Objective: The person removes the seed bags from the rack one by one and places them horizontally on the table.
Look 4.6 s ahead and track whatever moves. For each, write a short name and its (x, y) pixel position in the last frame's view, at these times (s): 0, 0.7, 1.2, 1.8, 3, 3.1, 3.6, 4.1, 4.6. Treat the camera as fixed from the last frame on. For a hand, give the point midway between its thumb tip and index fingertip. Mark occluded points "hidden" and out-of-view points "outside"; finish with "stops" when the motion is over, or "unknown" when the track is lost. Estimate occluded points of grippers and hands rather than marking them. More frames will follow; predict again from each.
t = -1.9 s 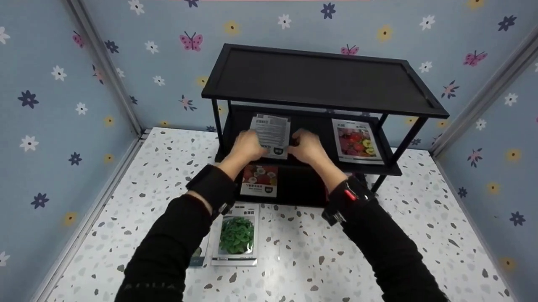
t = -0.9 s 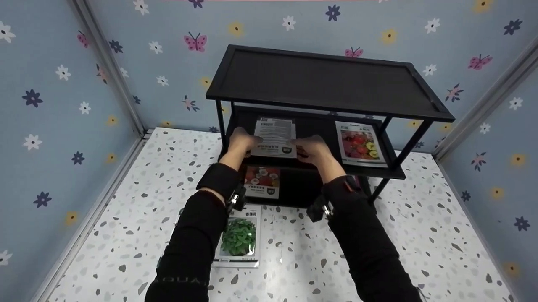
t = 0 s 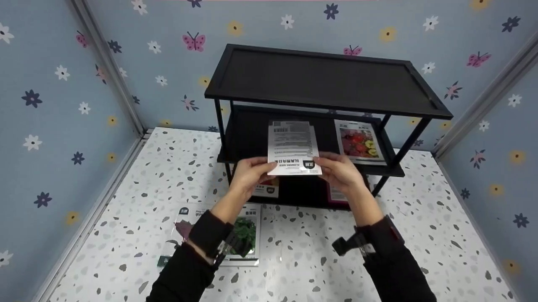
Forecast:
yellow sunflower seed bag: (293, 148) (305, 196) (303, 210) (312, 204) (312, 210) (312, 210) (307, 211) (303, 228) (303, 218)
left hand: (269, 159) (278, 212) (276, 225) (279, 220) (273, 213) (274, 213) (276, 216) (268, 217) (277, 220)
right hand: (309, 154) (321, 211) (318, 227) (315, 216) (322, 220) (321, 219) (316, 220) (326, 227) (320, 228)

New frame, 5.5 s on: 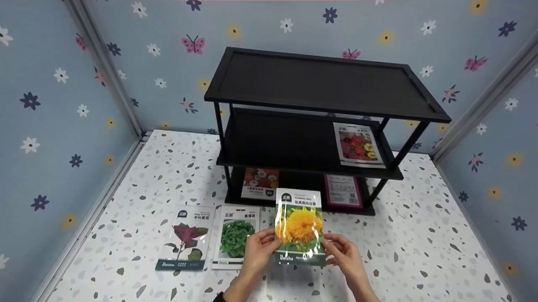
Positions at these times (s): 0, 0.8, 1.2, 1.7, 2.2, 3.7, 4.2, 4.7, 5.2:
yellow sunflower seed bag: (299, 226) (293, 235) (289, 238) (287, 239) (287, 239) (299, 242) stops
left hand: (274, 230) (270, 241) (267, 246) (263, 245) (266, 243) (340, 150) (344, 145) (331, 146) (325, 151)
right hand: (316, 234) (307, 244) (302, 246) (300, 246) (304, 242) (368, 147) (369, 150) (370, 150) (366, 154)

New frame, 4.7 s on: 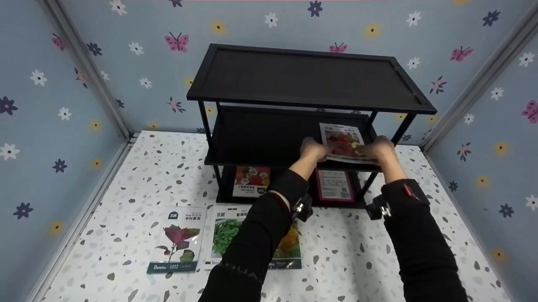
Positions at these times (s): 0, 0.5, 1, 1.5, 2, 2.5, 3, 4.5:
red, pink and yellow flower seed bag: (344, 142) (339, 144) (330, 161) (320, 203) (324, 232) (328, 241) (329, 242) (311, 244)
left hand: (320, 141) (314, 147) (302, 171) (292, 219) (297, 246) (302, 255) (303, 252) (240, 183)
right hand: (359, 144) (355, 148) (347, 167) (339, 207) (340, 235) (345, 245) (343, 246) (277, 185)

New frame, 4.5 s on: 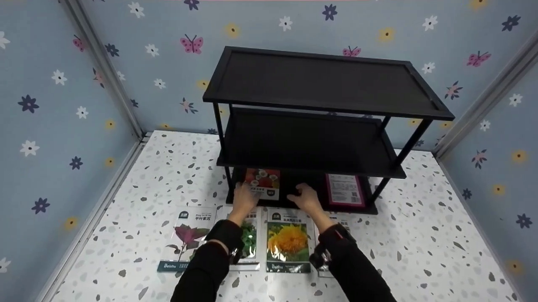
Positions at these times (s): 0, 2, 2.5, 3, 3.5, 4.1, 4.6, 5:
orange and white poppy seed bag: (263, 180) (278, 177) (289, 193) (297, 217) (304, 216) (302, 216) (304, 221) (305, 242)
left hand: (250, 185) (255, 179) (266, 201) (272, 226) (282, 228) (291, 228) (279, 229) (271, 242)
right hand: (287, 187) (292, 177) (305, 203) (311, 230) (315, 231) (308, 231) (331, 225) (332, 235)

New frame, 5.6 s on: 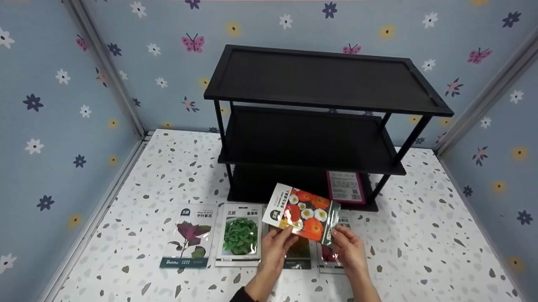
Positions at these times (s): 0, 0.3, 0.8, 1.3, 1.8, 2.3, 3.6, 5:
orange and white poppy seed bag: (302, 214) (296, 213) (299, 224) (305, 243) (318, 239) (351, 239) (386, 244) (383, 238)
left hand: (284, 222) (289, 222) (284, 228) (284, 243) (292, 237) (323, 236) unknown
right hand: (325, 225) (316, 225) (321, 229) (321, 237) (332, 237) (362, 236) (400, 244) (355, 189)

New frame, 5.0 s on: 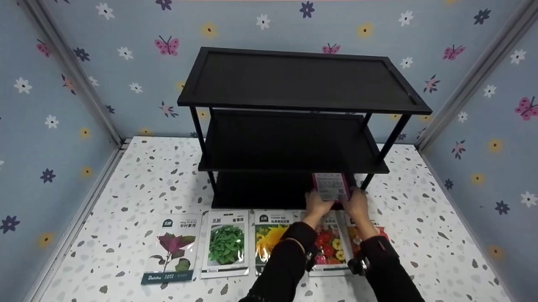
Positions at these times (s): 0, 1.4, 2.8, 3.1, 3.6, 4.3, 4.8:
bright pink seed bag: (331, 186) (323, 181) (297, 222) (295, 226) (299, 223) (307, 227) (308, 226)
left hand: (319, 190) (301, 181) (275, 231) (273, 235) (280, 240) (283, 244) (284, 224)
right hand: (340, 189) (329, 178) (311, 230) (309, 236) (303, 228) (304, 235) (308, 236)

